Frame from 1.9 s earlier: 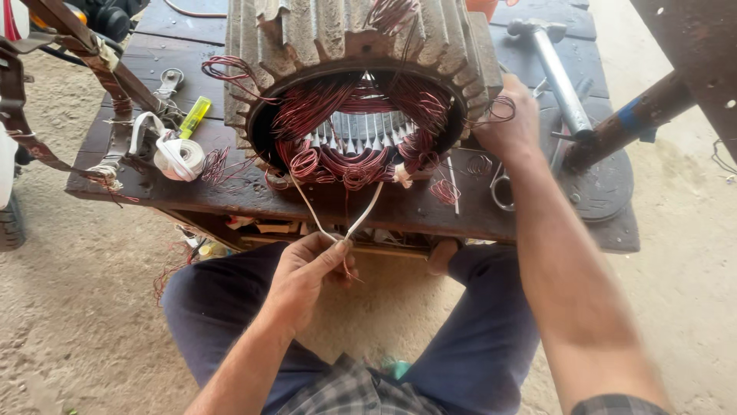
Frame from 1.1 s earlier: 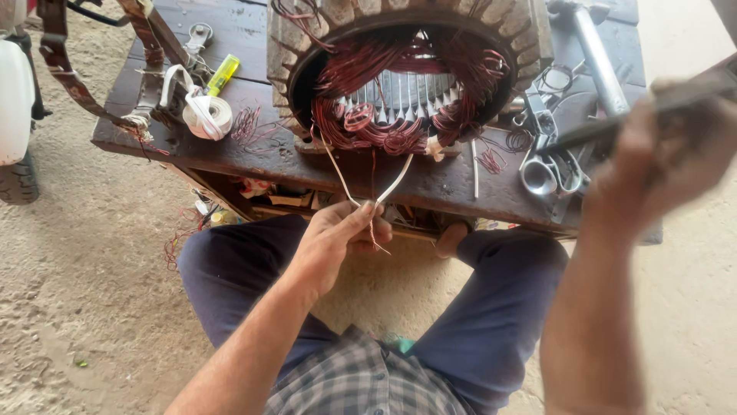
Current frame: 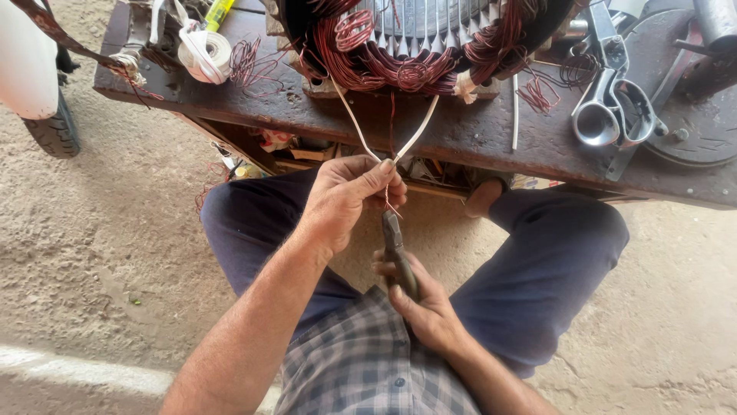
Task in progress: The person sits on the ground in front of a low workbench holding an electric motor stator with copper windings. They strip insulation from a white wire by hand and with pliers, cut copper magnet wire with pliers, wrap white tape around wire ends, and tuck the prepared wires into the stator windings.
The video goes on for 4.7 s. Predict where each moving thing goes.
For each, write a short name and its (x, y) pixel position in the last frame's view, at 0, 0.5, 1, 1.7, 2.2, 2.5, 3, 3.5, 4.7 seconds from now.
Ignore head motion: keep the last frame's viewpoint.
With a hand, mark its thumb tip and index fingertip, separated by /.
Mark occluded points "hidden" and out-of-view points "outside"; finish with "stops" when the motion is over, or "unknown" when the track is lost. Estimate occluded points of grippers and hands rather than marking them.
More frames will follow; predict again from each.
pliers with dark handles: (397, 254) (399, 251) (398, 255) (412, 239) (384, 253) (393, 243) (398, 240) (408, 235) (429, 233)
joined pair of white-sleeved wires: (386, 161) (387, 161) (388, 161) (374, 163) (364, 165) (363, 164) (367, 165) (370, 167) (382, 162)
left hand: (386, 163)/(393, 177) (388, 163)/(395, 174) (389, 167)/(397, 177) (375, 171)/(382, 178) (362, 166)/(369, 178) (365, 170)/(371, 181) (367, 167)/(373, 180) (373, 173)/(377, 177) (385, 173)/(394, 181)
right hand: (392, 291)/(380, 273) (388, 280)/(386, 255) (407, 276)/(389, 274) (404, 280)/(435, 251) (392, 300)/(384, 251) (389, 289)/(417, 224) (405, 273)/(411, 242) (403, 271)/(442, 217) (423, 269)/(453, 242)

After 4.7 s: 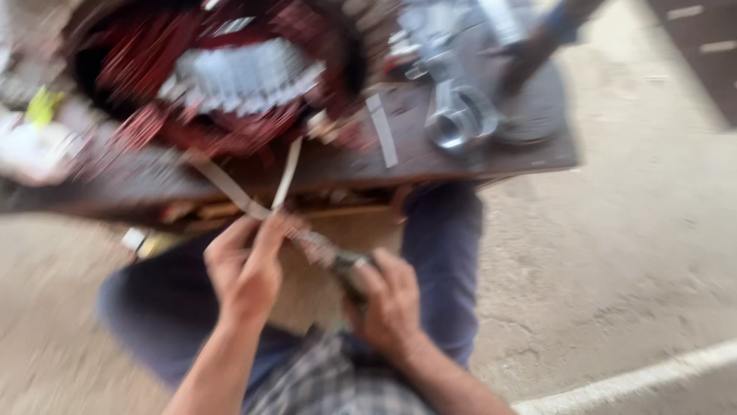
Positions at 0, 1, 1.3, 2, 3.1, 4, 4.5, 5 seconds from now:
pliers with dark handles: (340, 263) (350, 271) (339, 265) (324, 290) (350, 246) (388, 231) (386, 228) (331, 233)
joined pair of white-sleeved wires: (272, 211) (279, 209) (280, 209) (281, 210) (286, 194) (291, 200) (284, 209) (284, 213)
left hand: (277, 221)/(289, 225) (277, 217)/(290, 223) (279, 217)/(292, 221) (279, 220)/(291, 225) (286, 204)/(295, 210) (295, 213)/(304, 214) (302, 247)/(302, 239) (300, 254)/(301, 242)
right hand: (346, 297)/(361, 265) (348, 307)/(345, 281) (338, 295)/(346, 265) (336, 345)/(317, 284) (330, 246)/(341, 226) (371, 237)/(376, 214) (405, 255)/(397, 228) (355, 257)/(347, 228)

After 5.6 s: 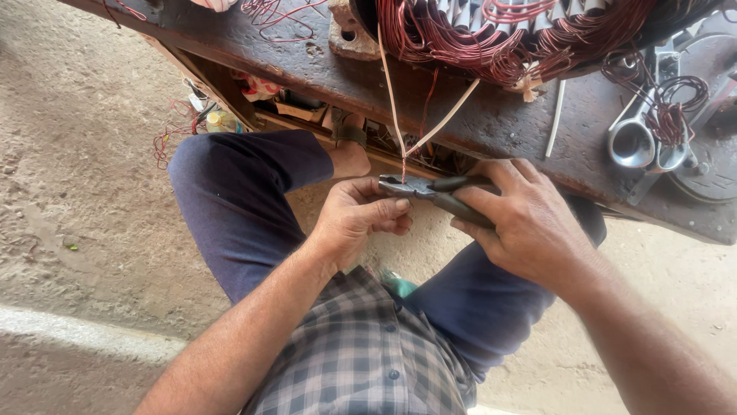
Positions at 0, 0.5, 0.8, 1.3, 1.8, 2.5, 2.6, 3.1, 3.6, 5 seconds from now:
pliers with dark handles: (440, 195) (438, 192) (437, 191) (456, 202) (479, 246) (479, 254) (486, 259) (486, 266) (435, 237) (613, 176)
joined pair of white-sleeved wires: (404, 154) (401, 153) (402, 153) (406, 156) (417, 159) (408, 157) (408, 157) (408, 157) (419, 149) (427, 156)
left hand: (403, 202)/(402, 195) (401, 199)/(401, 195) (400, 199)/(401, 197) (412, 205)/(414, 196) (430, 187)/(424, 188) (481, 218)/(481, 214) (513, 194)/(513, 190) (506, 183)/(510, 163) (411, 155)/(420, 164) (420, 229)/(414, 218)
right hand: (453, 225)/(457, 197) (447, 221)/(468, 200) (450, 212)/(472, 197) (463, 236)/(469, 208) (464, 273)/(456, 255) (462, 275)/(452, 262) (466, 278)/(456, 266) (461, 287)/(457, 271) (421, 269)/(424, 247) (596, 180)/(619, 173)

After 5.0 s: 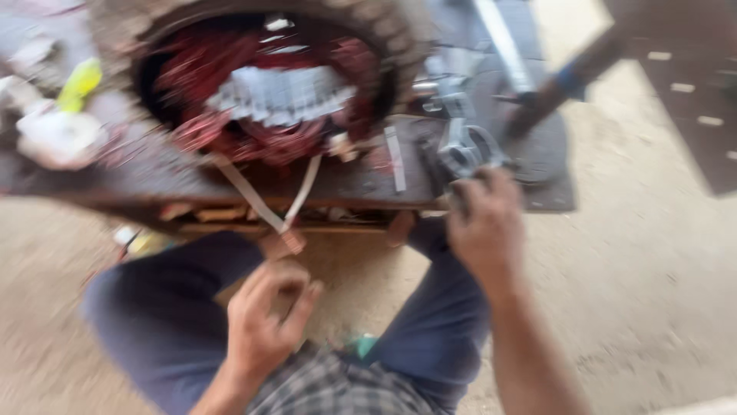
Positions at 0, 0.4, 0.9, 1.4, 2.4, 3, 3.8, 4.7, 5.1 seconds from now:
pliers with dark handles: (458, 190) (423, 150) (435, 151) stops
joined pair of white-sleeved wires: (284, 227) (284, 227) (273, 227) (255, 212) (263, 204) (250, 201) (244, 200) (239, 202) (238, 207)
left hand: (313, 289)/(302, 281) (321, 268)/(266, 195) (285, 256)/(258, 226) (265, 247)/(236, 217) (260, 234)/(242, 201) (256, 233)/(225, 205) (248, 229)/(232, 198) (241, 230)/(220, 204) (244, 235)/(224, 207)
right hand: (447, 198)/(461, 186) (408, 165)/(410, 153) (305, 215)/(286, 197) (276, 214)/(265, 193) (289, 212)/(286, 175) (266, 203)/(268, 187) (256, 212)/(260, 198) (245, 211)/(249, 195) (256, 218)/(252, 198)

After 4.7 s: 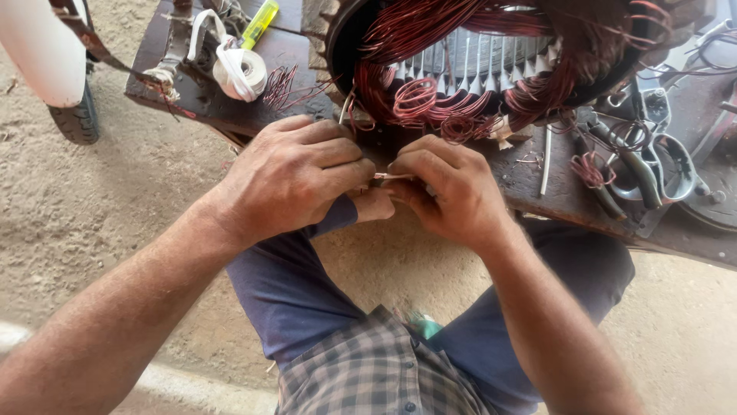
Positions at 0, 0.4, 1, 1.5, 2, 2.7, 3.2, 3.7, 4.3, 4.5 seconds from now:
joined pair of white-sleeved wires: (386, 175) (383, 179) (383, 183) (390, 180) (390, 182) (398, 185) (406, 189) (406, 186) (412, 185) (412, 184)
left hand: (381, 203)/(368, 172) (382, 209)/(370, 176) (388, 215)/(366, 183) (371, 199)/(374, 164) (370, 197)/(366, 176) (369, 196)/(368, 177) (372, 202)/(366, 164) (389, 189)/(400, 174) (393, 172)/(396, 179) (386, 172)/(397, 171)
right hand: (384, 183)/(392, 167) (391, 191)/(394, 171) (385, 191)/(390, 174) (410, 183)/(414, 168) (389, 192)/(396, 170) (427, 199)/(417, 175) (468, 174)/(476, 155) (438, 188)/(437, 172) (439, 183)/(443, 173) (441, 184)/(445, 174)

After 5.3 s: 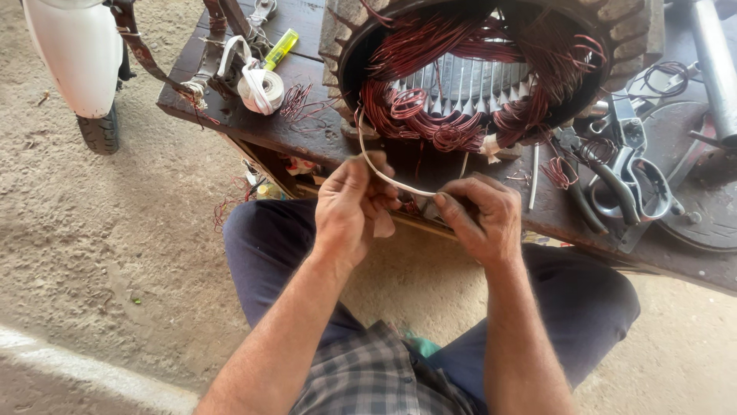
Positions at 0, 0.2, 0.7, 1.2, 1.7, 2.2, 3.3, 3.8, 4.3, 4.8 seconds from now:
joined pair of white-sleeved wires: (405, 188) (403, 188) (403, 184) (409, 187) (410, 166) (403, 168) (392, 170) (411, 159) (415, 154) (417, 151)
left hand: (358, 164)/(379, 159) (358, 174)/(382, 158) (374, 163)/(379, 142) (369, 161)/(368, 143) (357, 139)/(356, 127) (359, 142)/(355, 130) (361, 151)/(358, 138) (384, 155)/(373, 139) (449, 163)/(456, 172) (453, 159)/(464, 157)
right hand: (440, 194)/(443, 191) (439, 194)/(444, 192) (438, 195)/(441, 186) (460, 181)/(461, 167) (467, 168)/(485, 159) (446, 180)/(485, 148) (413, 181)/(449, 149) (450, 181)/(457, 157) (472, 174)/(505, 156) (481, 158)/(488, 128)

